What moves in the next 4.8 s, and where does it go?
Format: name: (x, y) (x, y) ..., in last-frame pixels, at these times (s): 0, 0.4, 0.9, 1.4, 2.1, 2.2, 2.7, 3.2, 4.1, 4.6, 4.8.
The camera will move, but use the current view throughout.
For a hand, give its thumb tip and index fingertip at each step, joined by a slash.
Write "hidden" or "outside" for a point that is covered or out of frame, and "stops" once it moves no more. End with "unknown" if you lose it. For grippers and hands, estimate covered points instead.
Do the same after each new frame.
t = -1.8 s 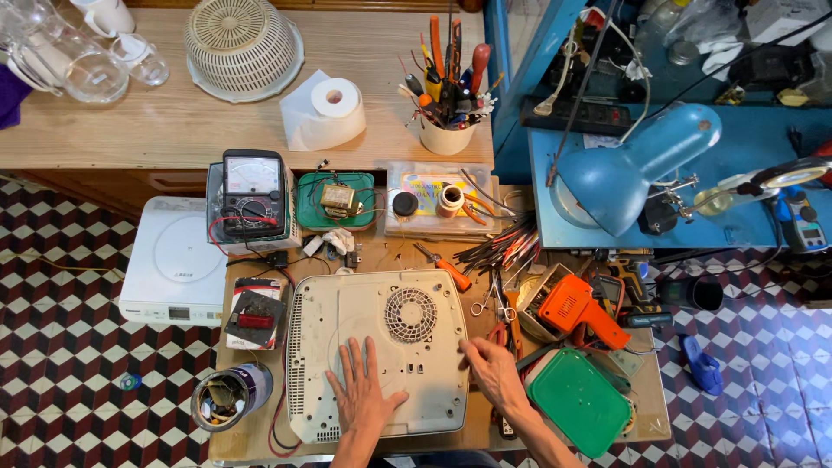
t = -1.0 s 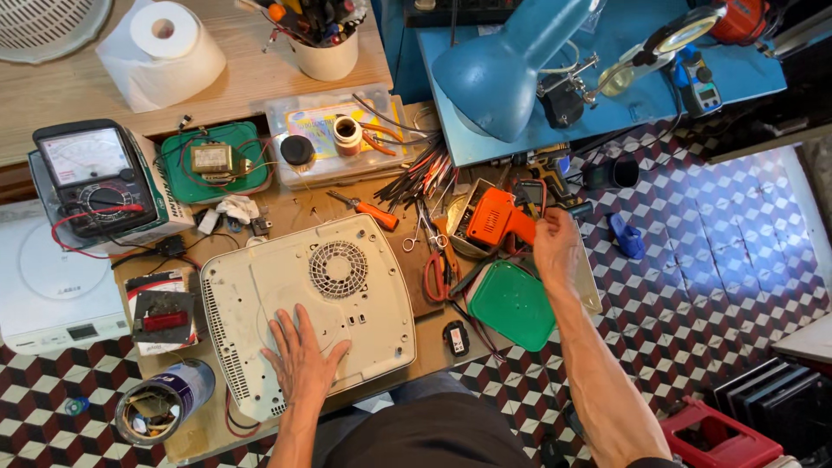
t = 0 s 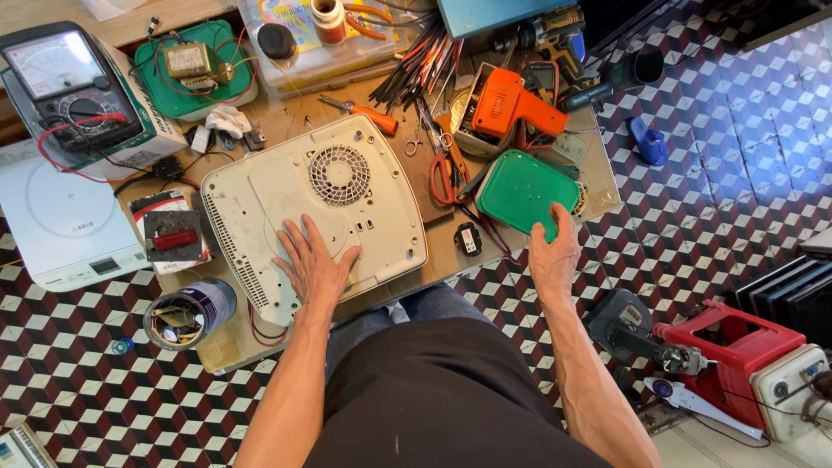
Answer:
left hand: (358, 253)/(302, 219) (275, 285)/(268, 265) (262, 334)/(252, 322) (282, 327)/(269, 315) (278, 309)/(284, 307) (280, 307)/(289, 304) (285, 309)/(290, 307) (292, 308)/(303, 299) (294, 302)/(300, 291) stops
right hand: (539, 225)/(556, 206) (527, 266)/(541, 244) (423, 268)/(425, 251) (413, 260)/(420, 253) (419, 252)/(426, 246) (418, 252)/(425, 247) (421, 249)/(428, 245) (420, 248)/(428, 243) stops

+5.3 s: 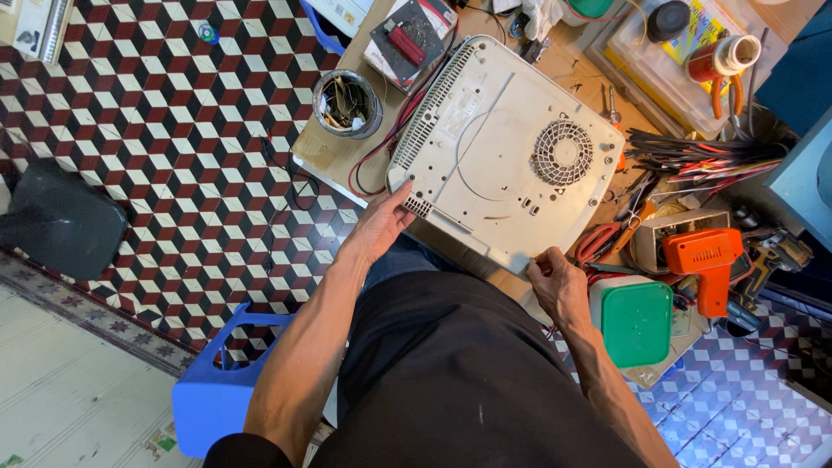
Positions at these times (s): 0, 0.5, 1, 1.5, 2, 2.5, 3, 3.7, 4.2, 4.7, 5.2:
beige cooker base with copper coil: (504, 156) (499, 167) (495, 161) (495, 166) (503, 167) (522, 162) (577, 173) (606, 178) (652, 185) (605, 218) (536, 212)
left hand: (405, 186)/(415, 186) (407, 186)/(412, 188) (405, 178)/(410, 175) (397, 184)/(406, 179) (411, 185)/(418, 182) (459, 187)/(459, 180) (543, 250)/(557, 236) (573, 290)/(570, 264) (582, 325)/(597, 280) (559, 344)/(592, 289) (513, 321)/(557, 292)
right hand: (531, 266)/(536, 269) (533, 264)/(540, 267) (571, 214)/(546, 230) (574, 227)/(547, 240) (575, 235)/(554, 241) (566, 240)/(563, 239) (571, 247)/(561, 233) (576, 247)/(559, 236) (558, 257)/(541, 254) (549, 221)/(530, 213) (553, 230)/(533, 216)

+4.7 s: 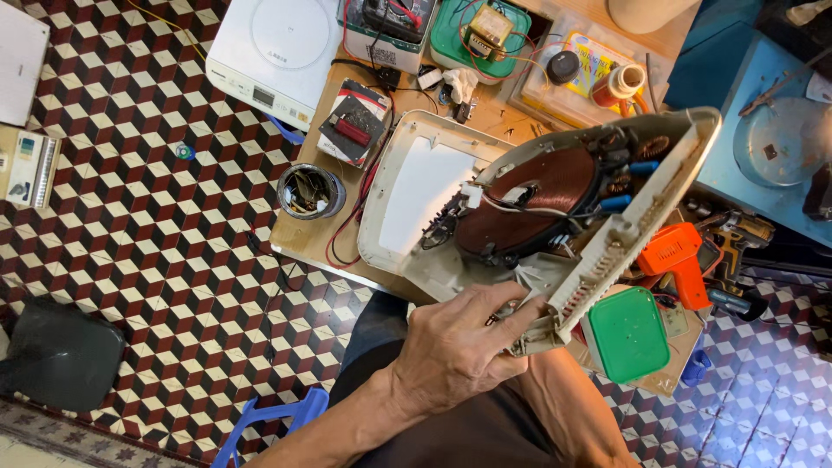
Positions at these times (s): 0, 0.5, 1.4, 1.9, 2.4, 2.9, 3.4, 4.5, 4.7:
beige cooker base with copper coil: (559, 227) (501, 237) (509, 239) (512, 242) (503, 239) (501, 237) (504, 236) (497, 232) (497, 230)
left hand: (529, 356)/(538, 300) (499, 344)/(526, 308) (531, 357)/(573, 312) (511, 348)/(532, 305) (507, 332)/(514, 321) (503, 331)/(511, 319) (504, 324)/(515, 317) (462, 326)/(474, 306) (390, 238)/(388, 220)
right hand: (524, 239)/(505, 237) (528, 247)/(507, 239) (536, 326)/(524, 307) (529, 334)/(523, 310) (519, 332)/(510, 310) (519, 334)/(508, 312) (520, 332)/(508, 310) (501, 324)/(500, 312) (517, 326)/(510, 312)

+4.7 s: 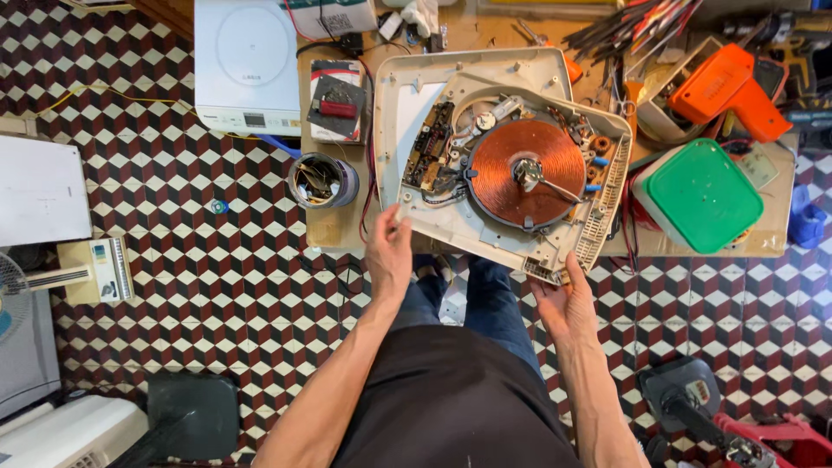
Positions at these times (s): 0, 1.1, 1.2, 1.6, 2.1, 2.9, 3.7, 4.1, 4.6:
beige cooker base with copper coil: (512, 175) (502, 183) (492, 180) (479, 174) (481, 176) (486, 181) (495, 191) (510, 229) (547, 220)
left hand: (412, 225)/(404, 211) (395, 153)/(407, 177) (383, 162)/(397, 180) (365, 167)/(386, 183) (359, 177)/(384, 180) (363, 183)/(390, 191) (381, 178)/(397, 182) (396, 192)/(405, 221) (416, 176)/(433, 194)
right hand: (570, 258)/(561, 249) (564, 262)/(562, 250) (564, 261)/(559, 249) (560, 249)/(554, 235) (585, 244)/(570, 225) (620, 250)/(574, 227) (628, 259)/(583, 237) (609, 273)/(580, 270) (646, 269)/(629, 256)

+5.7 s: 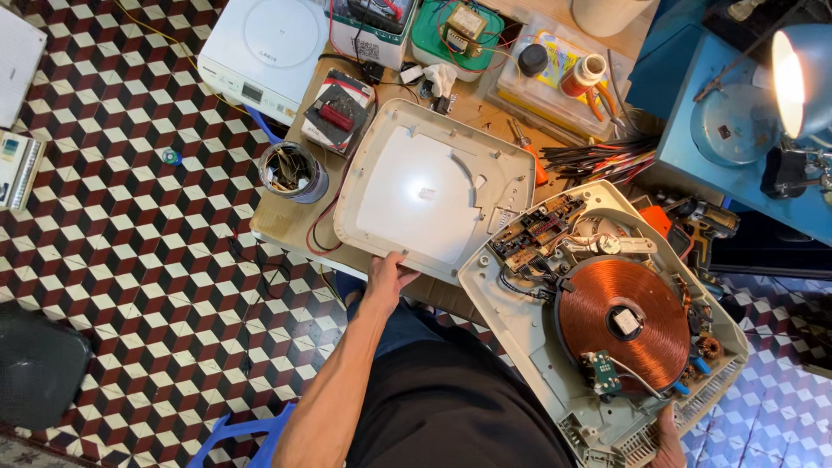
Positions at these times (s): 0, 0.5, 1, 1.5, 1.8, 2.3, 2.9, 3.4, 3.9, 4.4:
beige cooker base with copper coil: (603, 325) (613, 328) (618, 328) (617, 326) (556, 274) (470, 214) (498, 248) stops
beige cooker cover with white panel: (435, 190) (437, 188) (436, 189) (398, 99) (303, 53) (286, 130) (400, 73) (521, 10) (484, 80) (513, 191)
paintbrush with orange wooden handle: (589, 219) (589, 219) (589, 219) (589, 219) (589, 219) (589, 219) (589, 219) (575, 211) (655, 237) (616, 319)
left hand: (400, 255)/(401, 243) (399, 242)/(407, 238) (392, 240)/(400, 232) (346, 186)/(351, 172) (262, 161)/(264, 141) (198, 255)/(189, 230) (277, 219)/(270, 198) (345, 197)/(345, 176) (373, 201)/(380, 186) (393, 254)/(404, 233)
right hand: (673, 399)/(658, 378) (666, 403)/(652, 383) (667, 406)/(652, 385) (666, 406)/(650, 384) (610, 335)/(598, 325) (495, 251)/(483, 247) (546, 241)/(548, 247) (558, 235)/(570, 235) (627, 249)/(629, 246) (608, 305)/(607, 315)

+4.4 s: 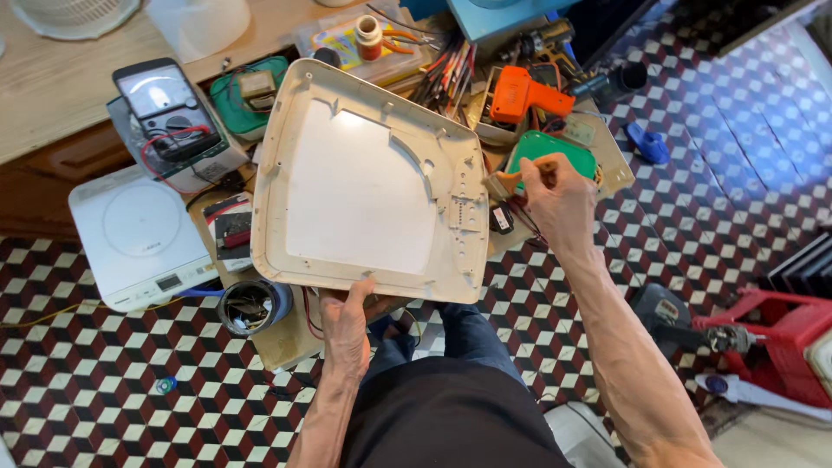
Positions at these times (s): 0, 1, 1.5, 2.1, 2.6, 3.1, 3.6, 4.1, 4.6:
beige cooker cover with white panel: (370, 185) (712, 235) outside outside outside outside (744, 288) (699, 303) (724, 291)
paintbrush with orange wooden handle: (523, 177) outside outside outside outside outside (785, 226) (813, 287) (770, 266)
left hand: (371, 283)/(365, 262) (680, 271)/(651, 259) (819, 241)/(785, 231) outside outside outside (716, 294)/(699, 289) (686, 297)/(663, 296) (712, 277)/(683, 281)
right hand: (526, 164)/(534, 169) outside outside outside outside outside (795, 238)/(782, 241) (801, 304)/(794, 307) (750, 283)/(752, 280)

